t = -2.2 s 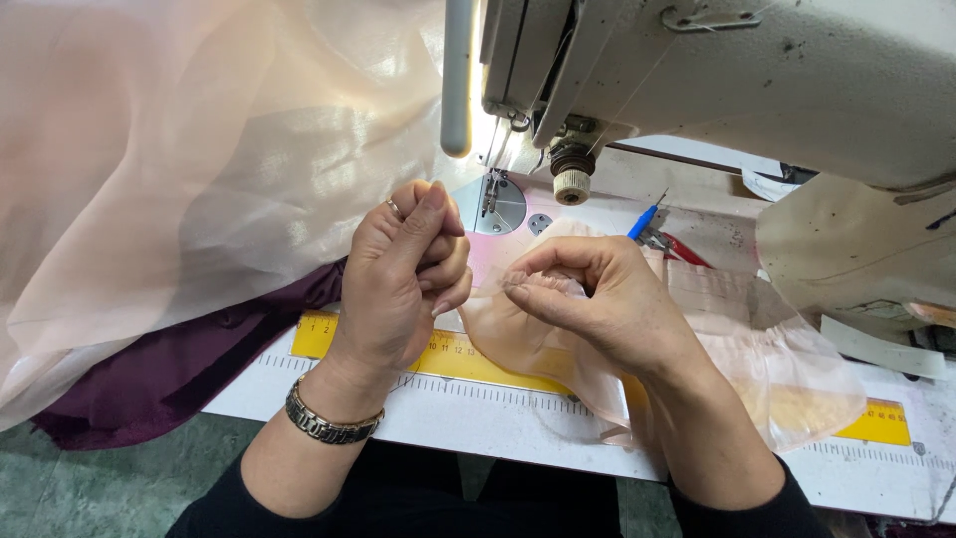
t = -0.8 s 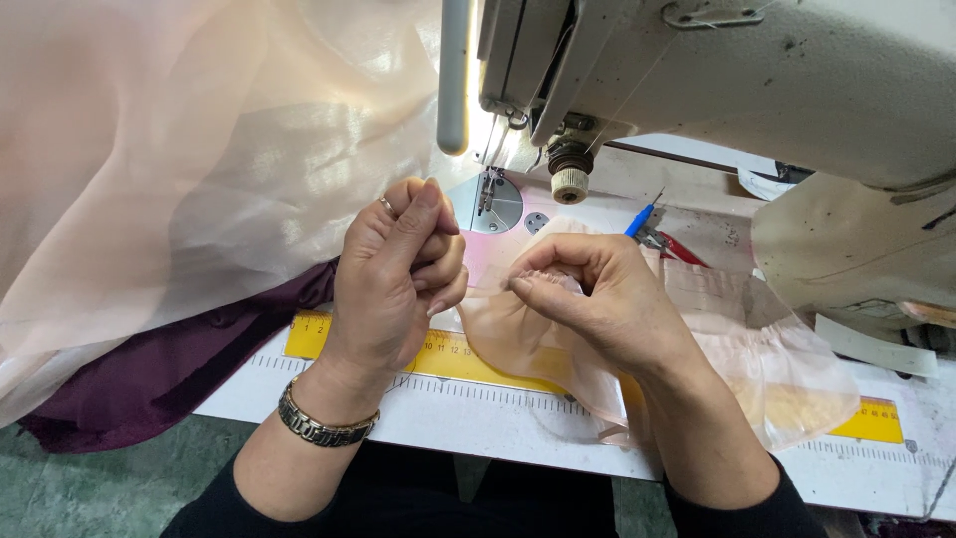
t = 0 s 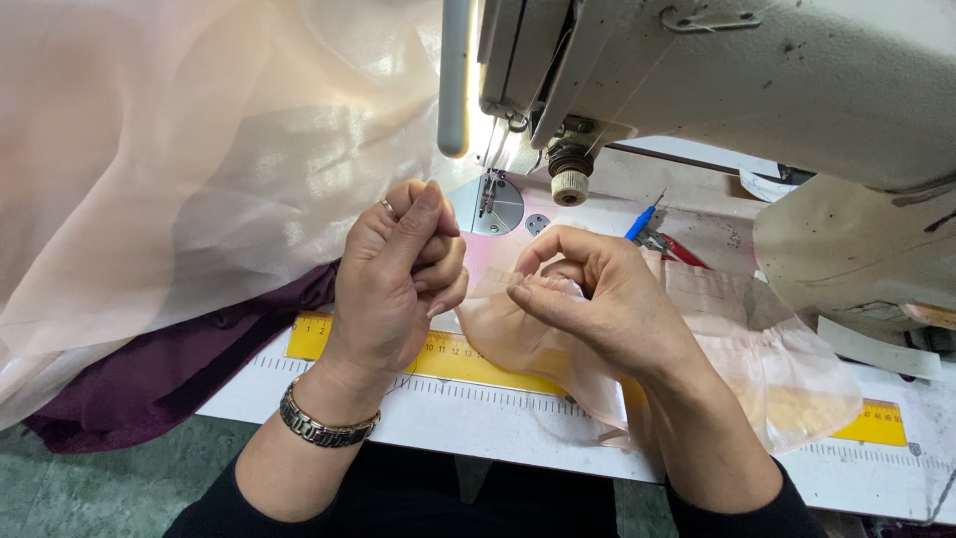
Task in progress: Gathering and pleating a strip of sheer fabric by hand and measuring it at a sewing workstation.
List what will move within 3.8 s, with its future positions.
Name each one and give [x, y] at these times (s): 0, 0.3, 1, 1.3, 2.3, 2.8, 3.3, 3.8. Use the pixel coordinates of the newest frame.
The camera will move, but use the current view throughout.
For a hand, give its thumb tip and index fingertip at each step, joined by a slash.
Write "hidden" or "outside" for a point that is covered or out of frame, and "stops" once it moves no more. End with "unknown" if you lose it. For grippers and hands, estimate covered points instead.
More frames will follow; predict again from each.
left hand: [430, 186]/[449, 230] [435, 189]/[451, 234] [428, 188]/[447, 233] [428, 185]/[448, 230] [423, 181]/[443, 225] [416, 176]/[436, 221] stops
right hand: [511, 293]/[513, 276] [508, 289]/[499, 288] [530, 287]/[511, 292] [527, 287]/[513, 271] [523, 287]/[516, 281] [527, 290]/[525, 288] [525, 293]/[523, 289] [515, 287]/[511, 274]

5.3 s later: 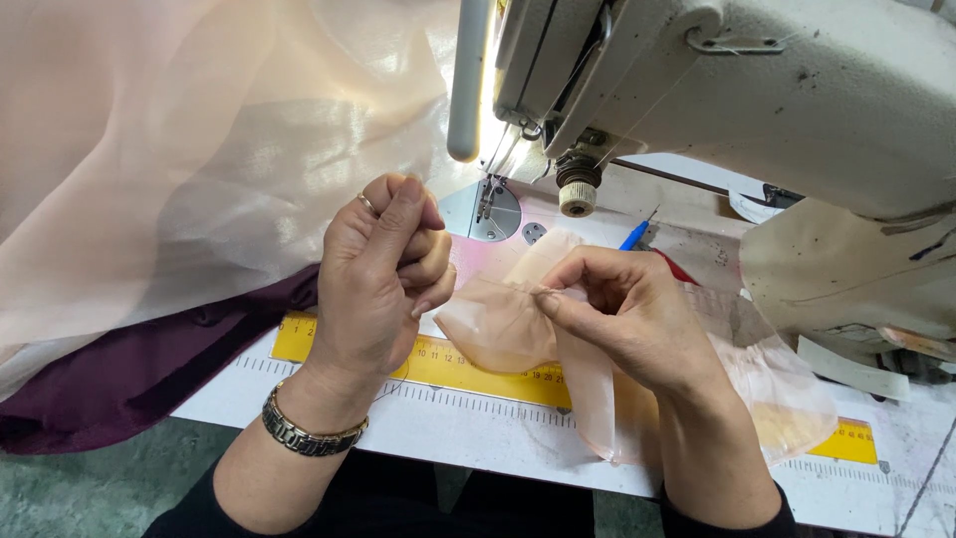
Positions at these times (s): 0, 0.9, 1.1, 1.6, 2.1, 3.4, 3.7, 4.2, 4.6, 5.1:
left hand: [412, 178]/[433, 225] [403, 174]/[422, 217] [406, 178]/[425, 222] [412, 179]/[430, 226] [406, 177]/[425, 222] [394, 178]/[414, 223] stops
right hand: [538, 301]/[533, 298] [542, 304]/[542, 303] [534, 304]/[532, 285] [534, 294]/[533, 291] [530, 293]/[527, 281] [544, 293]/[544, 301] [543, 292]/[542, 299] [559, 294]/[556, 299] [544, 290]/[542, 295] [557, 294]/[552, 298]

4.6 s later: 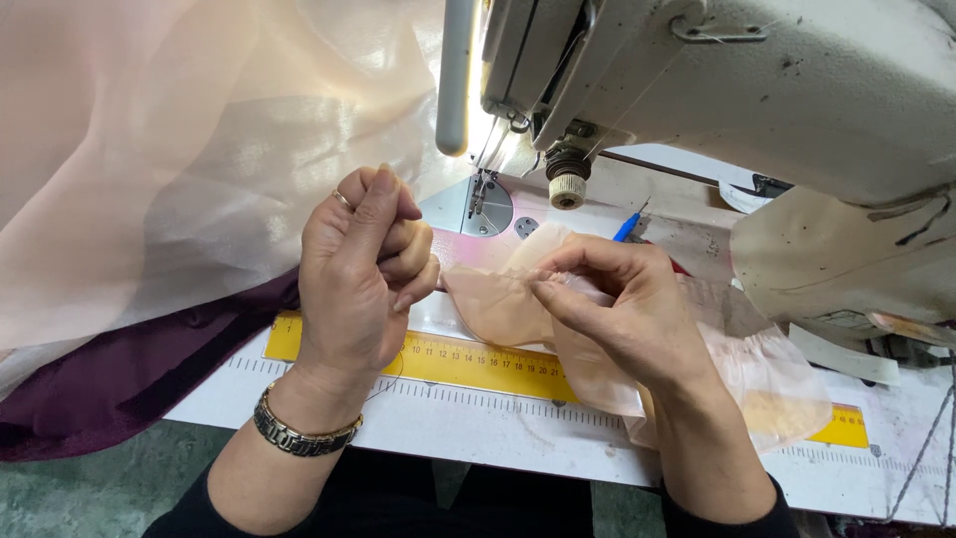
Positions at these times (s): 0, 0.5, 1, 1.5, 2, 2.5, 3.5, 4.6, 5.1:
right hand: [534, 283]/[532, 288] [546, 287]/[542, 291] [558, 285]/[550, 293] [557, 290]/[546, 292] [552, 285]/[545, 291] [557, 284]/[554, 291] [552, 286]/[554, 292] [559, 287]/[556, 293] [564, 288]/[567, 300]

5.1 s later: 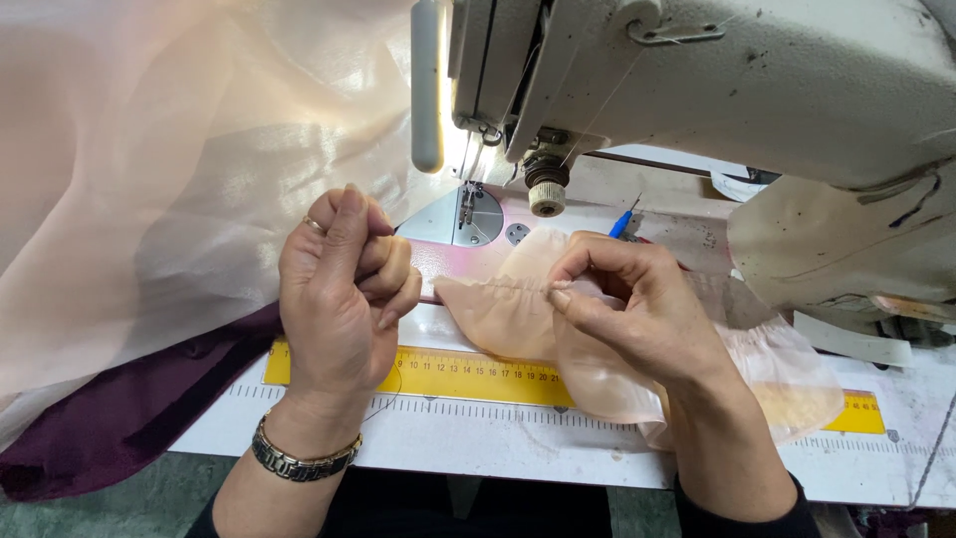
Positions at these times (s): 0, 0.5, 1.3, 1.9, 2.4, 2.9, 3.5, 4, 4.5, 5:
left hand: [349, 194]/[375, 237] [362, 197]/[383, 240] [360, 197]/[377, 241] [348, 192]/[370, 234] [341, 193]/[368, 237] [323, 189]/[355, 230] [339, 193]/[365, 234] [338, 190]/[364, 236] [331, 189]/[363, 230] [320, 190]/[352, 231]
right hand: [554, 293]/[557, 305] [522, 292]/[515, 295] [534, 297]/[521, 296] [552, 293]/[540, 297] [547, 294]/[545, 302] [554, 294]/[550, 301] [536, 296]/[530, 289] [547, 293]/[535, 291] [565, 293]/[551, 296] [566, 294]/[550, 298]

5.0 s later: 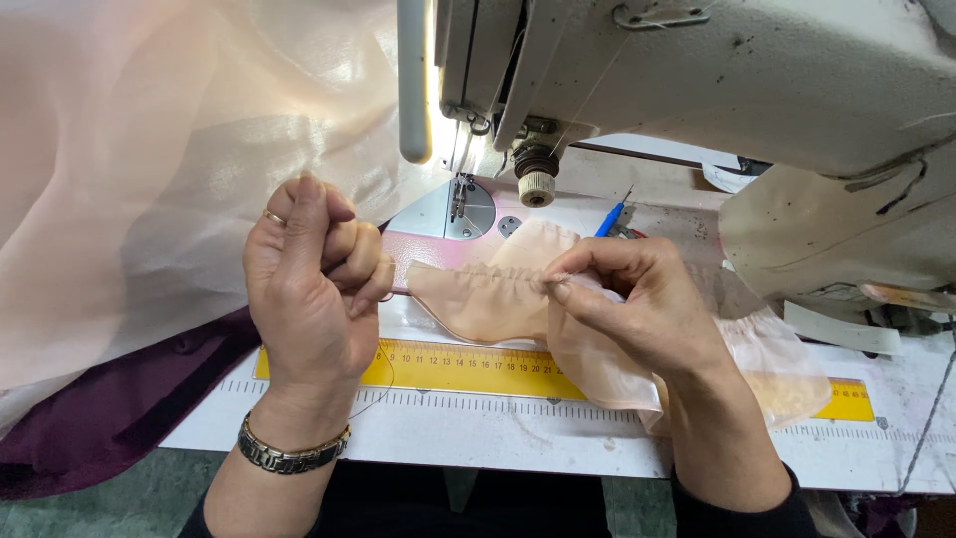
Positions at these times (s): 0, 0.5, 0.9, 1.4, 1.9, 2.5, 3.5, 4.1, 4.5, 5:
sheer pale pink fabric strip: [575, 335] [582, 337] [594, 341] [598, 343] [596, 342] [592, 341] [598, 343] [594, 341] [588, 339] [582, 338]
left hand: [304, 182]/[338, 223] [311, 169]/[345, 215] [314, 176]/[340, 225] [288, 176]/[322, 224] [300, 180]/[333, 228] [289, 181]/[323, 226] [294, 184]/[327, 232] [287, 189]/[323, 233] [273, 190]/[301, 230] [248, 189]/[286, 230]
right hand: [557, 285]/[541, 289] [564, 287]/[545, 290] [564, 288]/[551, 288] [575, 292]/[563, 300] [561, 288]/[558, 288] [568, 291]/[562, 290] [567, 290]/[560, 287] [571, 292]/[568, 295] [578, 293]/[570, 299] [570, 298]/[557, 289]

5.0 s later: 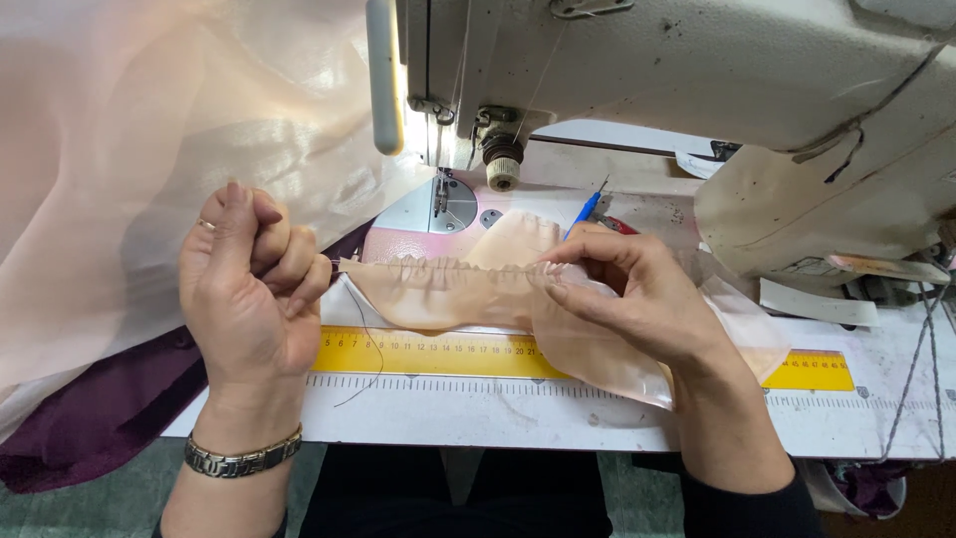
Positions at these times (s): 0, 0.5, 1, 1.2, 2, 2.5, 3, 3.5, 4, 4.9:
left hand: [233, 184]/[270, 223] [227, 181]/[264, 223] [245, 189]/[277, 226] [249, 189]/[282, 227] [258, 189]/[287, 225] [263, 191]/[293, 228] [254, 191]/[282, 228] [247, 192]/[281, 231] [249, 194]/[279, 232] [240, 192]/[269, 228]
right hand: [547, 283]/[536, 276] [548, 284]/[539, 292] [538, 283]/[534, 286] [542, 284]/[536, 282] [551, 288]/[542, 284] [554, 284]/[557, 290] [561, 283]/[567, 288] [567, 283]/[566, 284] [556, 283]/[556, 289] [574, 282]/[576, 286]

